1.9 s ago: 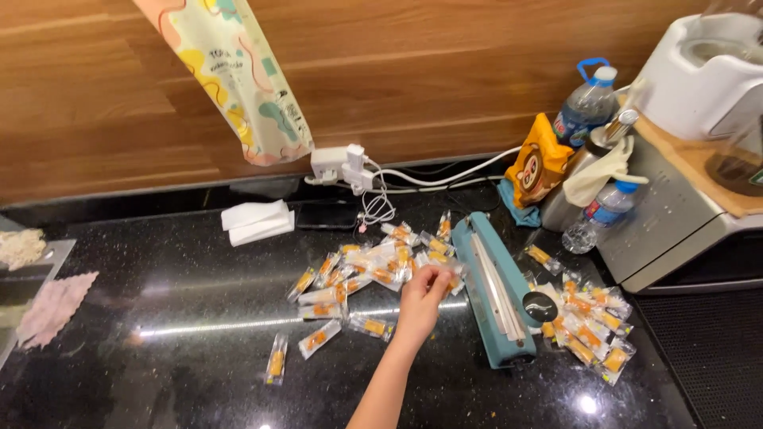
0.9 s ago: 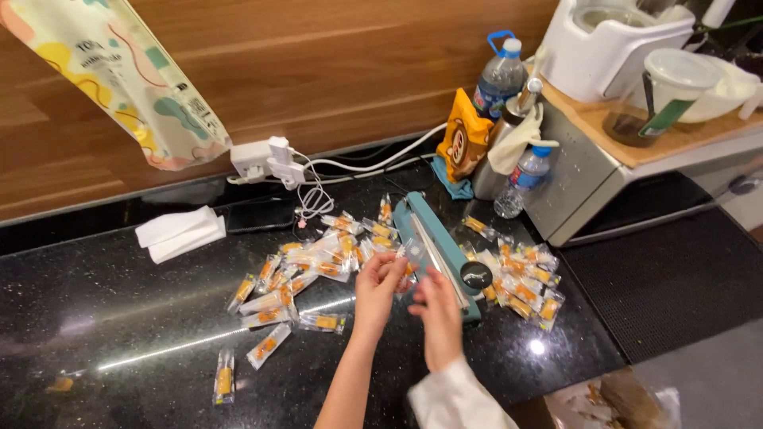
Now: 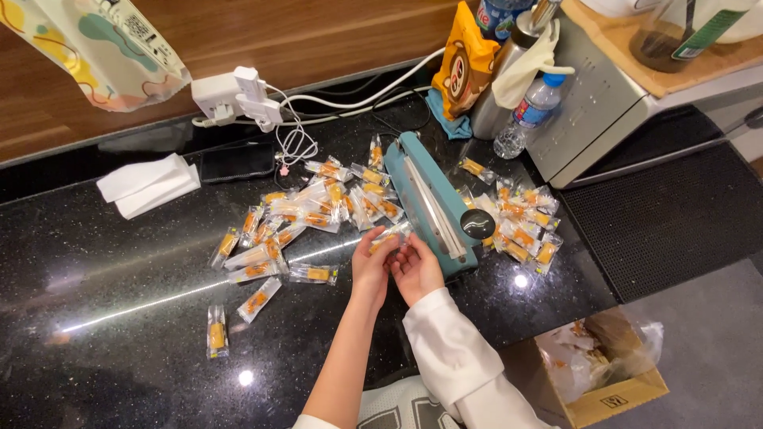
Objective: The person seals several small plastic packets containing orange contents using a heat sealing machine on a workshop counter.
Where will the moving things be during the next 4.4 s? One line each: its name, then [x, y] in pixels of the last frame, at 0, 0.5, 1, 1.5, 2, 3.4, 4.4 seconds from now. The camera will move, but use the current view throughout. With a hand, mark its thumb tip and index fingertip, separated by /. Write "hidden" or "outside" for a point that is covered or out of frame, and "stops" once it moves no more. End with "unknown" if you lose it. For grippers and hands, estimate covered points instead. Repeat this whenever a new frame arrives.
clear packet with orange snack: [389, 241] [417, 225] stops
left hand: [397, 241]/[385, 228] [431, 226]/[417, 214] [433, 225]/[421, 216] [431, 224]/[421, 217] [432, 221]/[420, 215] [406, 235]/[397, 224] [413, 233]/[398, 227]
right hand: [409, 231]/[408, 244] [521, 263]/[512, 264] [531, 220]/[526, 211] [476, 191]/[474, 177] [463, 223]/[460, 210] [461, 233]/[452, 217] [461, 235]/[452, 219]

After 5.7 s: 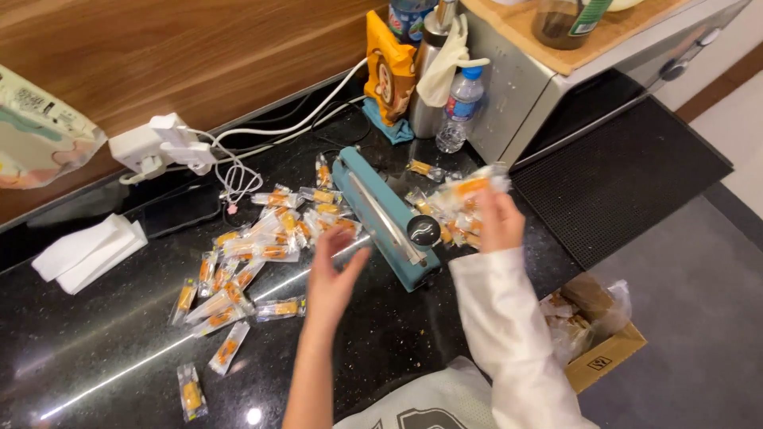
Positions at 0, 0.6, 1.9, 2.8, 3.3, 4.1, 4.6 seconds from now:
clear packet with orange snack: [281, 309] [318, 278] [350, 270] [377, 235] [374, 234] [355, 261] [361, 262]
left hand: [364, 257]/[342, 231] [321, 285]/[313, 272] [350, 256]/[349, 254] [382, 239]/[378, 232] [380, 236]/[376, 228] [358, 257]/[355, 248] [356, 244]/[356, 244]
right hand: [473, 198]/[472, 200] [529, 212]/[526, 202] [361, 254]/[361, 253] [456, 254]/[443, 251] [478, 223]/[466, 220] [371, 248]/[373, 246] [375, 249]/[377, 249]

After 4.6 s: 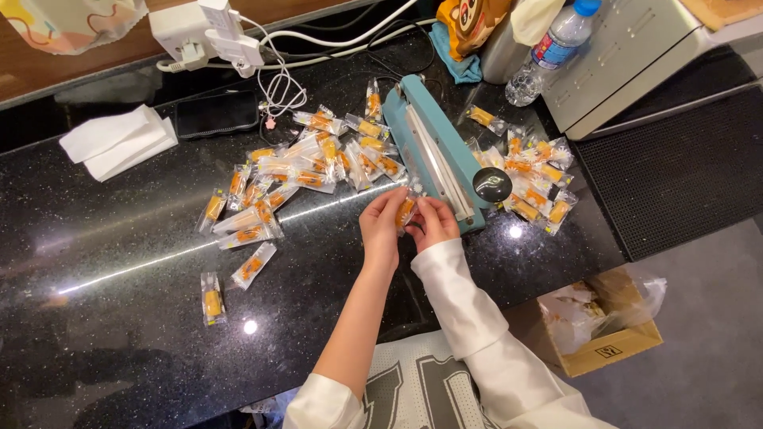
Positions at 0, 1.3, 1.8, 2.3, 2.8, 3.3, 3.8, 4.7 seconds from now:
clear packet with orange snack: [407, 210] [420, 182] [419, 181] [419, 180] [420, 181] [418, 189] [422, 189] [406, 187]
teal heat sealer lever with black knob: [449, 136] [449, 136] [449, 136] [446, 139] [439, 146] [438, 149] [441, 150] [450, 144]
left hand: [405, 190]/[404, 189] [436, 183]/[417, 172] [435, 181]/[418, 172] [438, 181]/[420, 171] [435, 178]/[417, 170] [404, 198]/[400, 188] [406, 195]/[405, 196] [397, 201]/[390, 198]
right hand: [420, 199]/[421, 199] [570, 216]/[564, 213] [546, 191]/[538, 182] [479, 207]/[467, 180] [460, 214]/[461, 200] [461, 214]/[460, 194] [463, 215]/[461, 195] [470, 195]/[464, 175]

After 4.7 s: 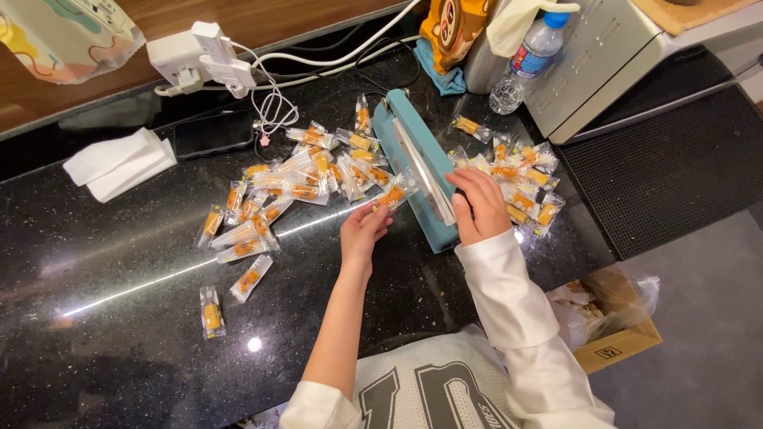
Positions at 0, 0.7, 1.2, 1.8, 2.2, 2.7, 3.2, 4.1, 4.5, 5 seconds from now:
clear packet with orange snack: [395, 194] [508, 171] [520, 172] hidden hidden hidden hidden hidden hidden hidden
clear packet with orange snack: [250, 278] [250, 278] [285, 252] [428, 202] [399, 181] [402, 186] [389, 198] [354, 209] [319, 235] [366, 228]
left hand: [386, 207]/[380, 205] [342, 229]/[316, 205] [295, 247]/[296, 248] [435, 202]/[433, 184] [415, 186]/[404, 166] [397, 189]/[393, 173] [386, 193]/[382, 191] [318, 198]/[360, 209] [279, 219]/[326, 219] [367, 217]/[364, 212]
right hand: [453, 198]/[447, 179] [507, 178]/[505, 166] [549, 164]/[569, 148] [518, 202]/[514, 187] [400, 192]/[410, 168] [404, 180]/[412, 167] [396, 187]/[396, 186] [363, 192]/[364, 194] [330, 208]/[328, 214] [371, 216]/[373, 217]

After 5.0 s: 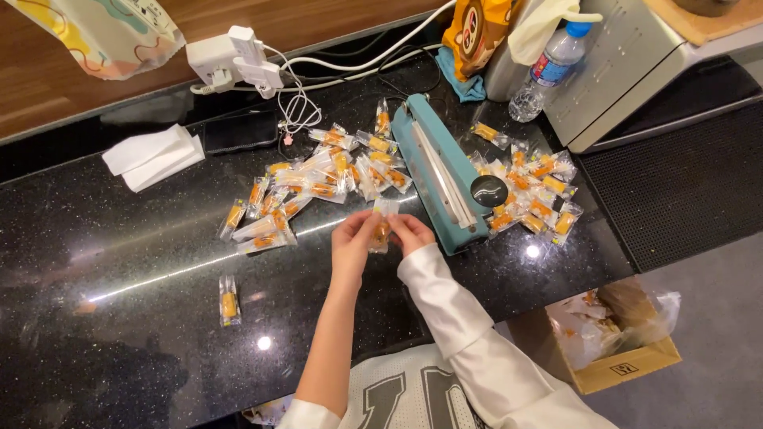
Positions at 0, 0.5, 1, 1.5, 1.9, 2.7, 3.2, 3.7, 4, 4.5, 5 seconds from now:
clear packet with orange snack: [381, 226] [396, 208] [408, 203] [431, 195] [430, 194] [425, 193] [428, 197] [428, 200] [428, 201] [429, 200] [426, 167]
left hand: [383, 216]/[380, 211] [402, 214]/[384, 200] [418, 206]/[400, 193] [436, 196]/[419, 185] [436, 192]/[419, 182] [436, 191]/[419, 183] [415, 190]/[408, 189] [409, 203]/[405, 205] [419, 198]/[413, 205] [420, 196]/[410, 203] [407, 177]/[405, 164]
right hand: [387, 215]/[388, 217] [406, 204]/[405, 211] [427, 222]/[428, 219] [534, 229]/[529, 221] [534, 213]/[530, 204] [459, 240]/[469, 210] [444, 239]/[470, 206] [446, 237]/[472, 207] [446, 237]/[472, 209] [447, 236]/[472, 209] [461, 209]/[470, 184]

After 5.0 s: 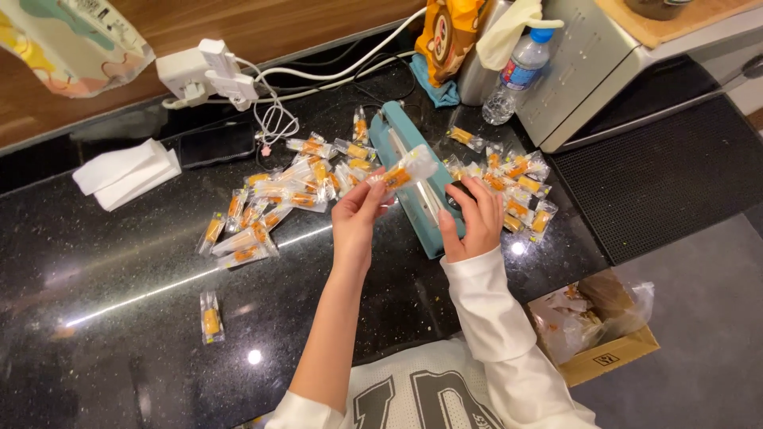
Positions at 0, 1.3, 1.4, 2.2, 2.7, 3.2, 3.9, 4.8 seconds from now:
clear packet with orange snack: [211, 318] [359, 210] [385, 212] [376, 221] [375, 234] [382, 229] [380, 230] [369, 229]
left hand: [384, 184]/[381, 172] [353, 206]/[330, 174] [382, 210]/[350, 168] [379, 204]/[386, 207] [376, 209]/[382, 213] [386, 214]/[386, 213] [370, 216]/[362, 208] [381, 223]/[361, 212]
right hand: [438, 213]/[446, 188] [528, 186]/[523, 175] [467, 203]/[466, 183] [393, 218]/[399, 204] [391, 214]/[395, 213] [400, 216]/[405, 217] [397, 209]/[398, 216] [394, 212]/[385, 208]

